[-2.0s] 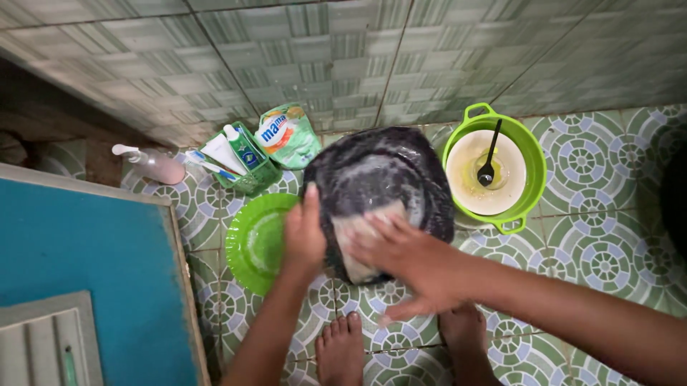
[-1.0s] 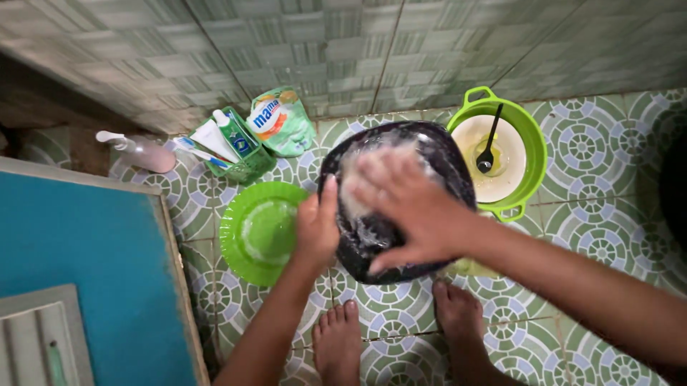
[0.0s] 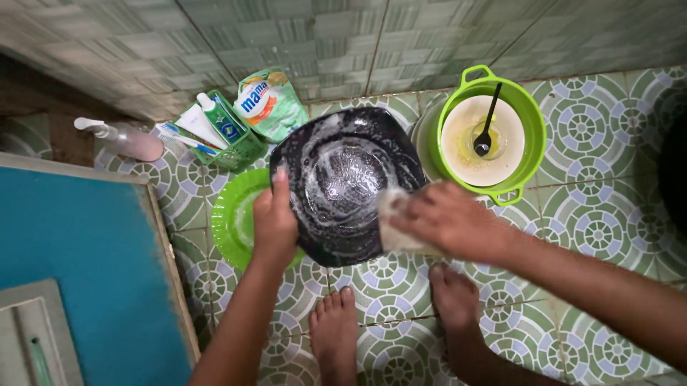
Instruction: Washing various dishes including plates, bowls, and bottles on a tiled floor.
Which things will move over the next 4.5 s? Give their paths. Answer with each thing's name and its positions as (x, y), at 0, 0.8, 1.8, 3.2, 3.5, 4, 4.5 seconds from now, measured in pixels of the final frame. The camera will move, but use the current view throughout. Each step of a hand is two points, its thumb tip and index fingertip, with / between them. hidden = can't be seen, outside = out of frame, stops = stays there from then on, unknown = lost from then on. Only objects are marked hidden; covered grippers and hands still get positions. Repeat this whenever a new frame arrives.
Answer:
black square plate: (348, 184) (248, 223) (225, 212) stops
beige scouring cloth: (397, 220) (417, 226) (410, 251) (363, 142) (369, 132) (352, 189) (328, 180)
translucent yellow plastic bottle: (463, 252) (459, 251) (362, 256) (316, 218) (318, 195) (331, 184) (310, 173)
left hand: (280, 174)/(298, 201) (235, 247)/(221, 251) (383, 291)/(363, 242) (341, 246)/(311, 206) (342, 218)/(311, 183) (344, 202)/(315, 151) (332, 178)/(291, 137)
right hand: (414, 235)/(387, 221) (439, 239)/(439, 234) (398, 277)/(393, 261) (372, 142)/(378, 144) (434, 270)/(438, 263) (382, 209)/(360, 184) (376, 261)/(348, 217)

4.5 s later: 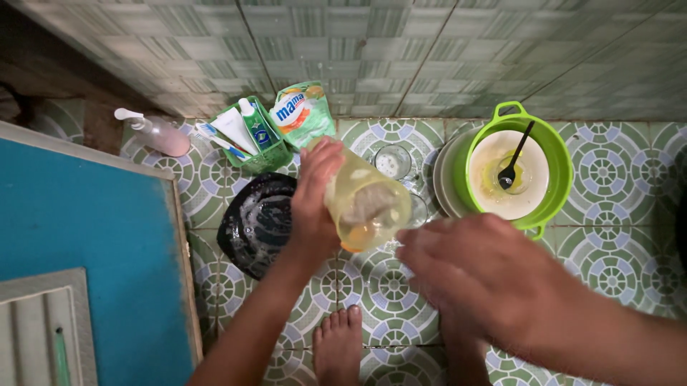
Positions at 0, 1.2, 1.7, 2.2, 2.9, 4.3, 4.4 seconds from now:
beige scouring cloth: (370, 204) (347, 179) (362, 181) (370, 170) (375, 174) (392, 194) (395, 191)
translucent yellow plastic bottle: (363, 198) (377, 184) (380, 192) (389, 181) (399, 185) (411, 211) (408, 205)
left hand: (373, 202)/(341, 158) (363, 187)/(377, 163) (320, 124)/(339, 132) (326, 123)/(344, 123) (335, 128)/(353, 120) (367, 151)/(372, 156) (352, 146)/(361, 145)
right hand: (426, 296)/(406, 250) (376, 237)/(356, 218) (391, 235)/(351, 192) (407, 246)/(365, 187) (423, 252)/(368, 178) (419, 276)/(386, 214) (423, 277)/(388, 211)

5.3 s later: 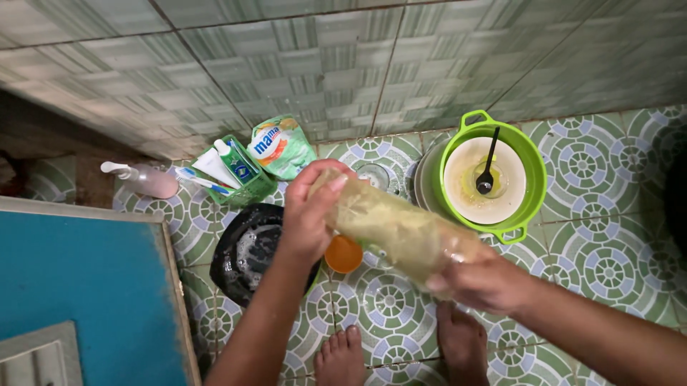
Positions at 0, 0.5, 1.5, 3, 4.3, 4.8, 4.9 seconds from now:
beige scouring cloth: (392, 225) (387, 242) (419, 240) (391, 258) (359, 203) (373, 168) (356, 232)
translucent yellow plastic bottle: (395, 231) (395, 248) (387, 239) (384, 252) (372, 193) (371, 209) (367, 192)
left hand: (336, 181)/(342, 172) (345, 202)/(351, 204) (332, 222)/(345, 219) (382, 293)/(389, 237) (343, 140)/(381, 155) (346, 150)/(365, 143) (341, 145)/(370, 149)
right hand: (434, 283)/(400, 229) (426, 315)/(388, 258) (420, 274)/(412, 252) (403, 291)/(415, 281) (369, 279)/(365, 226) (384, 209)/(378, 192) (379, 267)/(358, 248)

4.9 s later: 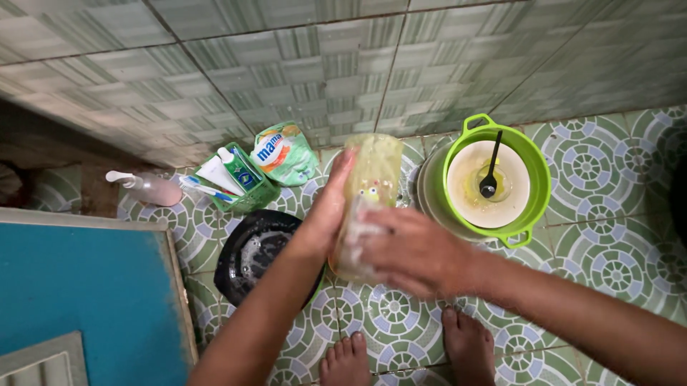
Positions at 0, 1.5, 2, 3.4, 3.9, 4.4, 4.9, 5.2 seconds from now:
beige scouring cloth: (360, 238) (382, 217) (389, 186) (392, 177) (386, 165) (382, 157) (392, 157) (364, 240)
translucent yellow plastic bottle: (370, 198) (364, 205) (378, 221) (379, 212) (380, 213) (380, 211) (388, 220) (355, 201)
left hand: (345, 151)/(374, 155) (335, 156)/(375, 155) (364, 182)/(381, 177) (356, 185)/(389, 183) (358, 187)/(390, 188) (348, 191)/(385, 186) (355, 206)/(387, 204) (323, 187)/(369, 183)
right hand: (383, 273)/(362, 255) (388, 241)/(397, 187) (398, 204)/(405, 157) (402, 190)/(406, 147) (397, 179)/(400, 133) (393, 174)/(395, 131) (400, 172)/(404, 129) (375, 265)/(367, 215)

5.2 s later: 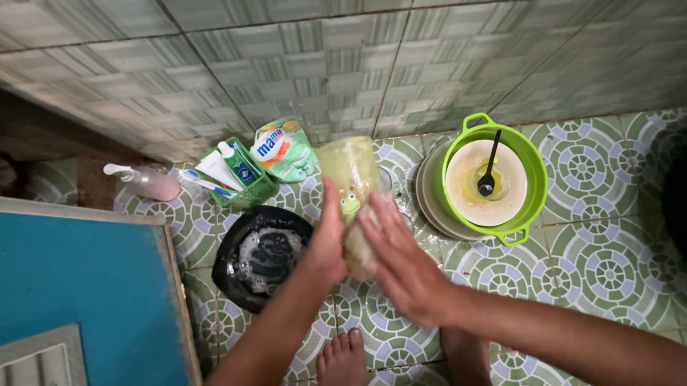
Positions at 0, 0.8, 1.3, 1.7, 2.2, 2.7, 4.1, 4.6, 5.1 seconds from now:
beige scouring cloth: (362, 238) (399, 243) (435, 202) (503, 160) (472, 161) (471, 156) (369, 183) (367, 188) (367, 215)
translucent yellow plastic bottle: (353, 198) (353, 186) (305, 173) (306, 182) (307, 175) (304, 185) stops
black spoon: (491, 166) (491, 166) (491, 166) (491, 166) (491, 166) hidden (316, 263) (319, 257) (330, 264)
left hand: (321, 184)/(367, 181) (371, 191)/(358, 166) (342, 192)/(312, 158) (333, 200)/(303, 171) (325, 204)/(285, 171) (314, 216)/(276, 185) (364, 257)/(362, 257) (365, 252)/(366, 255) (371, 240)/(373, 240)
right hand: (373, 263)/(365, 212) (372, 258)/(364, 235) (430, 212)/(423, 203) (446, 310)/(447, 317) (444, 308)/(445, 322) (450, 261)/(448, 253) (372, 186)/(378, 183) (371, 194)/(378, 190) (399, 236)/(374, 227)

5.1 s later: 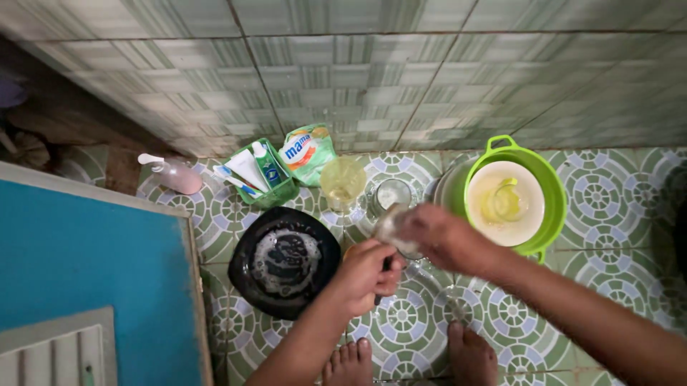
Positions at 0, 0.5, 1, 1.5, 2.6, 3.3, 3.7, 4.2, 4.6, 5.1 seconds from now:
beige scouring cloth: (392, 224) (417, 231) (439, 246) (438, 247) (464, 280) (486, 293) (511, 283) (514, 287) (508, 302) (510, 294)
black spoon: (385, 266) (416, 308) (472, 343) (468, 327) outside outside outside outside outside outside
left hand: (392, 249)/(393, 249) (410, 259)/(407, 257) (428, 268)/(426, 269) (427, 264)/(423, 266) (446, 313)/(442, 319) (475, 314)/(469, 321) (486, 321)/(475, 325) stops
right hand: (421, 247)/(398, 236) (437, 258)/(416, 243) (459, 270)/(437, 250) (455, 275)/(434, 259) (486, 302)/(461, 283) (498, 324)/(481, 309) (522, 318)/(504, 295) (526, 323)/(502, 301) (521, 337)/(502, 321) (524, 334)/(501, 309)

